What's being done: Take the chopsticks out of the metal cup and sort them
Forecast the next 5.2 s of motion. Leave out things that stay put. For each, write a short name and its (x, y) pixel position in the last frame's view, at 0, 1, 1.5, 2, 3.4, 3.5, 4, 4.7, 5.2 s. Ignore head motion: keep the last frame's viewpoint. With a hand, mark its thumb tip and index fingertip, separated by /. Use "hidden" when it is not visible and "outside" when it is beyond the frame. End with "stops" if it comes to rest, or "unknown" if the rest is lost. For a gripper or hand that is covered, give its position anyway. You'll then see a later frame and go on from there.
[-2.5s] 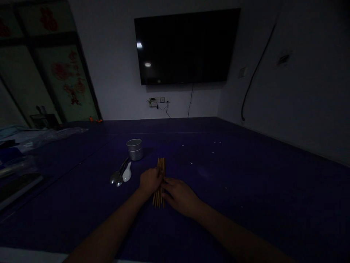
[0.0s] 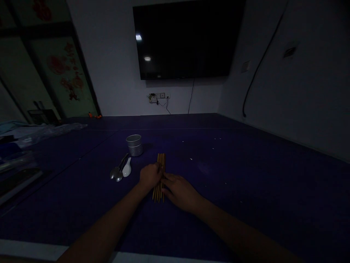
single wooden chopstick: hidden hidden hidden hidden (166, 178) (167, 178) (171, 177) (172, 176) (163, 167)
left hand: (162, 168)/(160, 169) (162, 167)/(160, 169) (159, 167)/(159, 169) (159, 167)/(158, 171) (162, 169)/(159, 171) (162, 168)/(159, 170) (162, 169)/(159, 171) (163, 169)/(159, 171) (166, 162)/(163, 172)
right hand: (162, 190)/(158, 183) (163, 191)/(158, 183) (163, 191)/(157, 181) (163, 189)/(159, 179) (165, 184)/(163, 183) (165, 184)/(164, 184) (170, 182)/(169, 182) (173, 185)/(168, 182) (169, 182)/(160, 180)

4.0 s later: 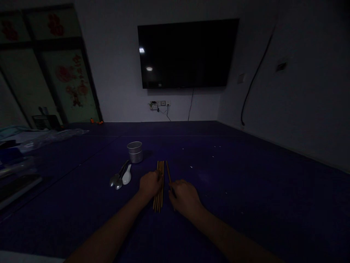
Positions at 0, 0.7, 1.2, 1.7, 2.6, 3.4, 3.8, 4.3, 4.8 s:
single wooden chopstick: (171, 185) (172, 184) (163, 174) (154, 176) hidden hidden hidden hidden hidden
left hand: (162, 176)/(159, 179) (163, 176)/(159, 179) (166, 169)/(163, 179) (156, 170)/(153, 176) (158, 175)/(154, 180) (157, 175)/(155, 180) (159, 174)/(154, 179) stops
right hand: (170, 191)/(169, 191) (173, 193)/(168, 191) (169, 191)/(160, 189) (166, 191)/(158, 192) (161, 200)/(155, 191) (161, 201)/(156, 190) stops

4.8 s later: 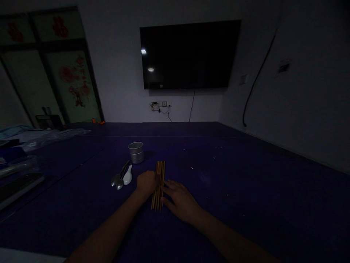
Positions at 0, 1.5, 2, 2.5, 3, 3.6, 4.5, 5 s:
left hand: (159, 173)/(154, 180) (158, 175)/(156, 177) (157, 177)/(155, 176) (157, 177)/(154, 177) (158, 178)/(155, 177) (159, 178)/(155, 178) (162, 177)/(160, 182) (163, 176)/(162, 182)
right hand: (161, 200)/(158, 188) (164, 197)/(158, 195) stops

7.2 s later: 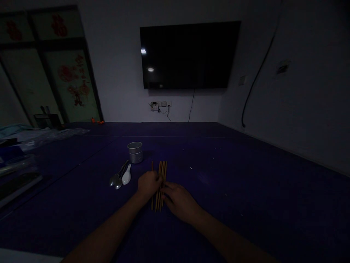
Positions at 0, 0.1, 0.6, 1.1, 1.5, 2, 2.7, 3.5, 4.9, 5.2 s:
right hand: (163, 197)/(157, 195) (164, 197)/(157, 195) (164, 197)/(158, 195) (163, 197)/(158, 194) (163, 196)/(159, 194) (164, 194)/(161, 193) (162, 195)/(160, 195) (163, 195)/(159, 190) (163, 196)/(160, 185) (163, 196)/(159, 185)

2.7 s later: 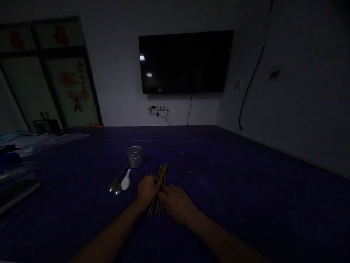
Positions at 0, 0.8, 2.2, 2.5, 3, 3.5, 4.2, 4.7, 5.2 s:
right hand: (162, 200)/(159, 200) (163, 200)/(158, 195) (162, 201)/(159, 190) (162, 201)/(159, 190) (162, 202)/(159, 192) (161, 202)/(158, 191) (162, 203)/(157, 192) stops

